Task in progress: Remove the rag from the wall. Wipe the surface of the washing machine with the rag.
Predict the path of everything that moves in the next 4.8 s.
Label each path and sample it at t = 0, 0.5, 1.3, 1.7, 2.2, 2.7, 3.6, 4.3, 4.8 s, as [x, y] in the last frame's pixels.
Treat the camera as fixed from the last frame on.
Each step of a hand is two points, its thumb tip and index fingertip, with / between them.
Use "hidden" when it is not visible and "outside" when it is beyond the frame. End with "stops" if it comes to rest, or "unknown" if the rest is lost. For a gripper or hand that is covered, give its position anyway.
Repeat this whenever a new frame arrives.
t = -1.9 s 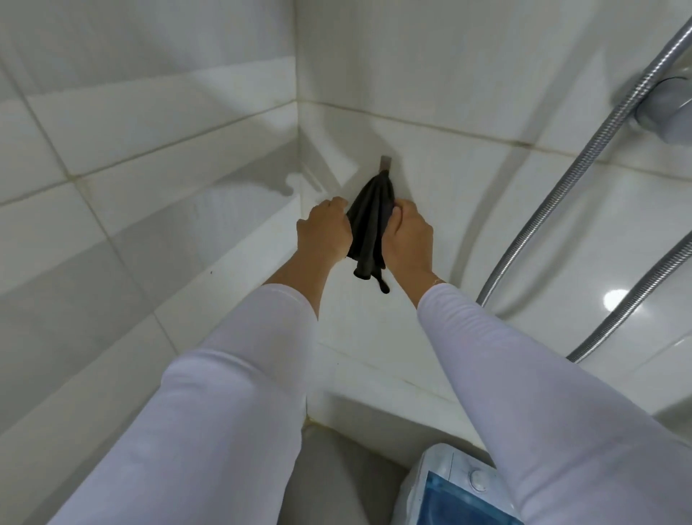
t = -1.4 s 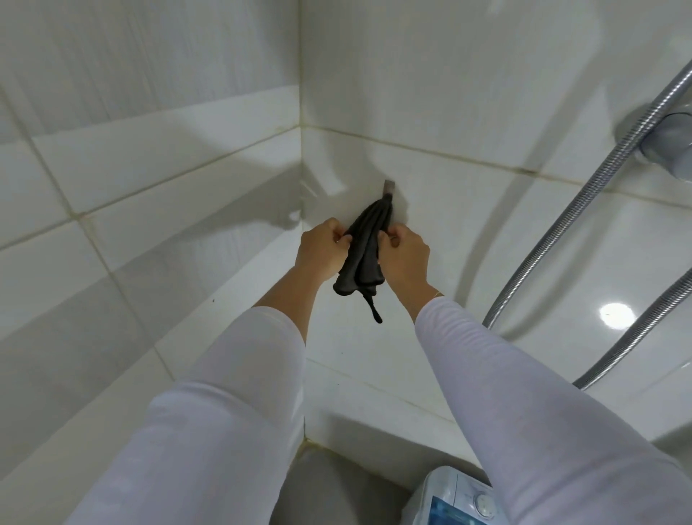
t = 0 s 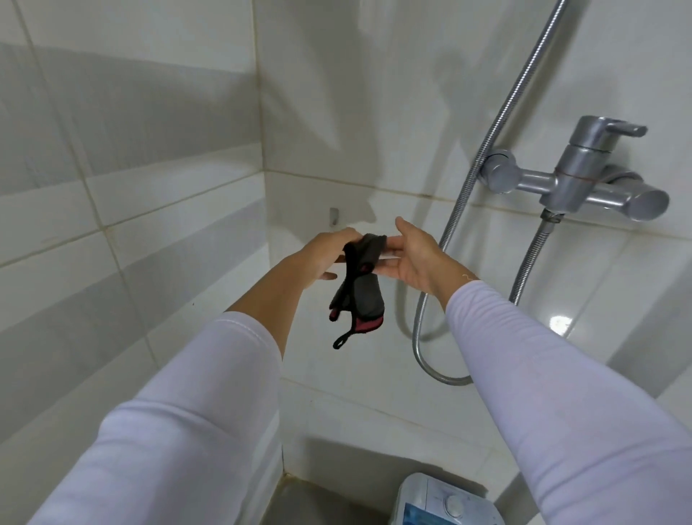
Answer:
dark gray and red rag: [361, 284] [448, 339] [527, 495] outside outside outside outside outside outside
left hand: [359, 237]/[368, 246] [446, 315]/[445, 274] [512, 492]/[512, 462] [510, 518]/[508, 505] outside outside outside/[444, 522] outside/[445, 516] outside
right hand: [395, 221]/[369, 245] [484, 286]/[462, 295] [544, 479]/[536, 462] outside outside outside outside outside/[484, 504] outside

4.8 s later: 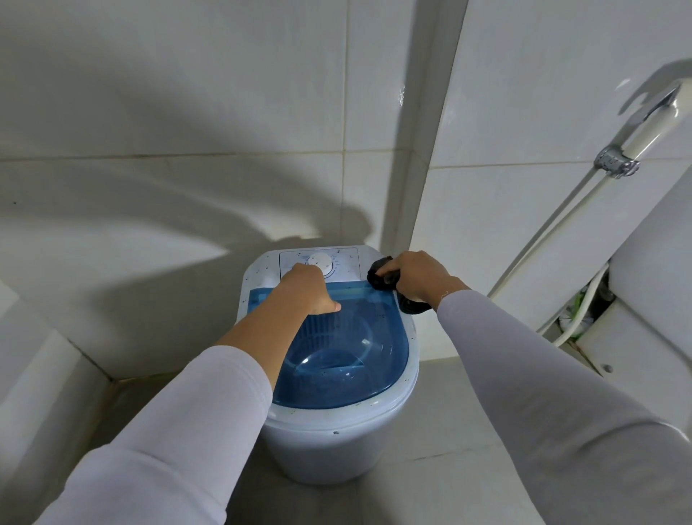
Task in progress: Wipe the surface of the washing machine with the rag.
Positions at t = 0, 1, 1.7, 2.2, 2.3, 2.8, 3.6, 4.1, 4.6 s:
dark gray and red rag: [394, 283] [392, 285] [426, 329] [430, 333] [422, 339] [429, 362] [406, 432] [369, 456] [398, 395]
left hand: [341, 304]/[313, 287] [342, 303]/[313, 284] [343, 303]/[312, 284] [341, 352]/[306, 284] [336, 380]/[309, 298] [330, 387]/[307, 298] [329, 387]/[298, 307] [323, 383]/[275, 313] [288, 431]/[214, 382]
right hand: [405, 276]/[376, 271] [405, 278]/[371, 274] [438, 316]/[399, 307] [446, 317]/[407, 308] [436, 323]/[401, 310] [441, 348]/[405, 333] [419, 418]/[384, 386] [377, 443]/[339, 411] [406, 374]/[349, 374]

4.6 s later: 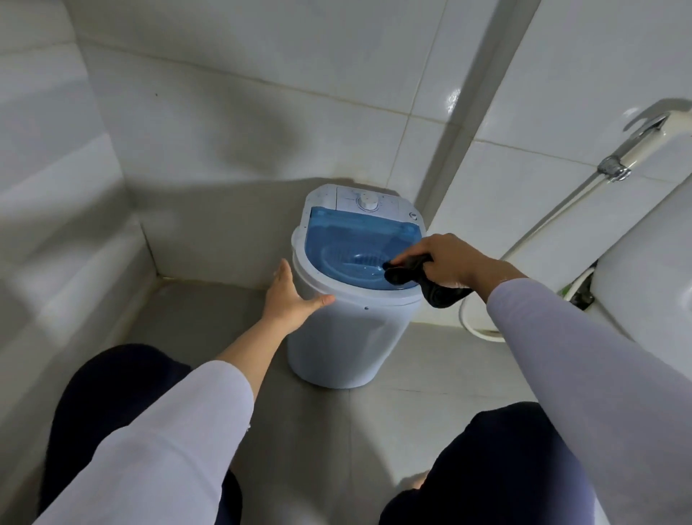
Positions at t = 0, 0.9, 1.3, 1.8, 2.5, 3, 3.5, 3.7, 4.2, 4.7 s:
dark gray and red rag: [423, 278] [377, 289] [351, 284] [321, 266] [317, 211] [304, 229] [304, 220] [307, 213] [312, 178] [322, 202]
left hand: [335, 296]/[281, 258] [339, 294]/[290, 252] [341, 293]/[291, 252] [337, 295]/[290, 254] [313, 269]/[280, 242] [310, 257]/[284, 237] [311, 257]/[291, 237] [312, 258]/[290, 239] [307, 244]/[286, 228] [311, 235]/[297, 212]
right hand: [432, 263]/[390, 260] [401, 288]/[369, 296] [365, 272]/[335, 288] [329, 254]/[301, 270] [324, 198]/[299, 200] [303, 241]/[295, 236] [310, 217]/[297, 221] [316, 211]/[307, 218] [319, 175]/[306, 177] [333, 204]/[310, 207]

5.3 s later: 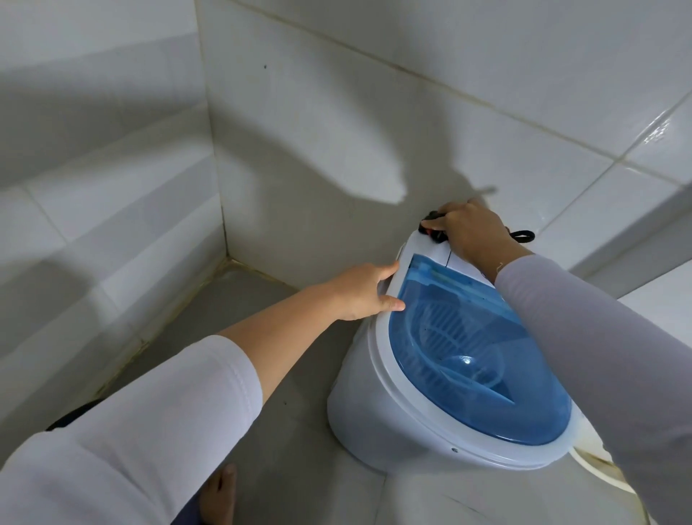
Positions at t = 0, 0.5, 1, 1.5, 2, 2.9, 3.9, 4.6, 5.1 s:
dark gray and red rag: [437, 227] [477, 219] [485, 250] [476, 262] [479, 271] [502, 249] [568, 329] [507, 276] [512, 284]
right hand: [457, 219]/[423, 215] [485, 209]/[475, 206] [474, 234]/[472, 233] [469, 248]/[458, 244] [494, 272]/[469, 270] [518, 246]/[485, 240] [554, 312]/[537, 314] [517, 257]/[487, 248] [529, 273]/[490, 264]

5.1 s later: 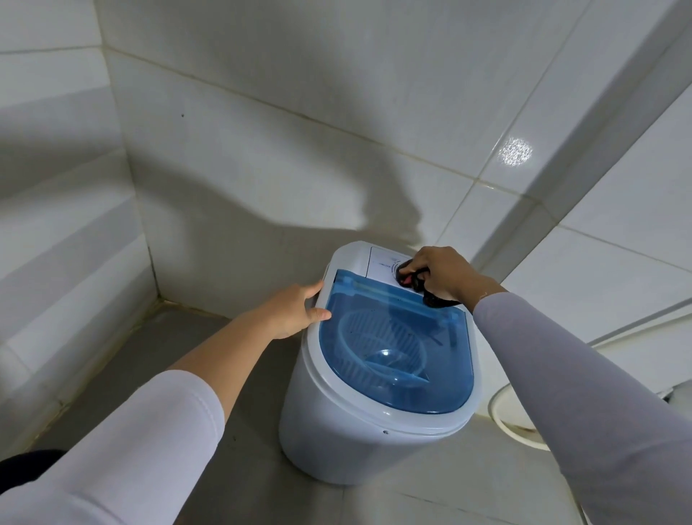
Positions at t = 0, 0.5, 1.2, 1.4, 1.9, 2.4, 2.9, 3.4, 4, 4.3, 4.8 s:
dark gray and red rag: [419, 284] [430, 255] [334, 272] [336, 272] [363, 284] [408, 296] [457, 313] [405, 260] [336, 296] [336, 296] [377, 309]
left hand: [330, 310]/[324, 275] [331, 309]/[312, 278] [339, 341]/[312, 296] [339, 341]/[312, 296] [337, 339]/[317, 299] [340, 339]/[319, 300] [341, 341]/[321, 301] [340, 340]/[318, 298] [334, 364]/[308, 308] stops
right hand: [429, 273]/[401, 270] [427, 248]/[409, 225] [334, 277]/[328, 265] [343, 284]/[331, 267] [378, 294]/[356, 276] [421, 310]/[401, 287] [470, 324]/[452, 304] [428, 263]/[403, 247] [325, 289]/[328, 273] [339, 298]/[328, 283] [389, 311]/[374, 291]

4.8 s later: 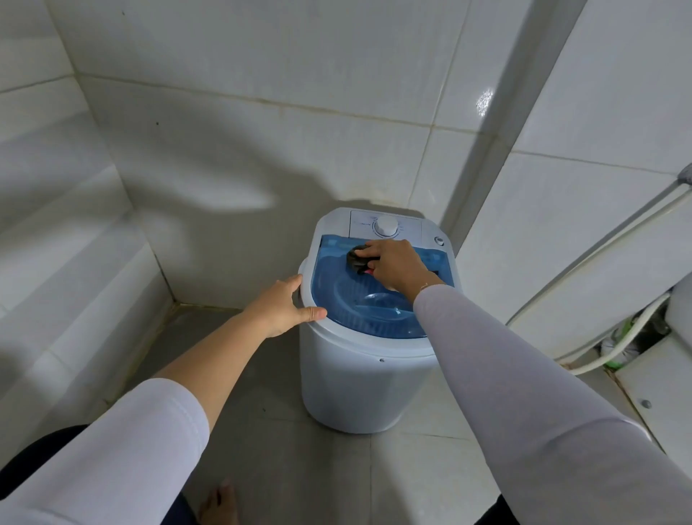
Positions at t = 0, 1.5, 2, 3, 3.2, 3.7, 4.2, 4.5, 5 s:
dark gray and red rag: [361, 261] [314, 268] [332, 269] [455, 288] [420, 259] [324, 287] [337, 310] [357, 324] [410, 339]
left hand: [327, 310]/[302, 270] [327, 310]/[307, 274] [327, 310]/[302, 270] [327, 310]/[303, 272] [328, 308]/[305, 272] [299, 293]/[300, 277] [308, 289]/[301, 276] [321, 299]/[301, 274] [321, 298]/[300, 275]
right hand: [371, 260]/[356, 247] [311, 261]/[305, 253] [335, 267]/[324, 256] [469, 286]/[453, 275] [431, 258]/[416, 244] [331, 280]/[313, 273] [344, 308]/[322, 298] [367, 323]/[344, 315] [420, 336]/[398, 330]

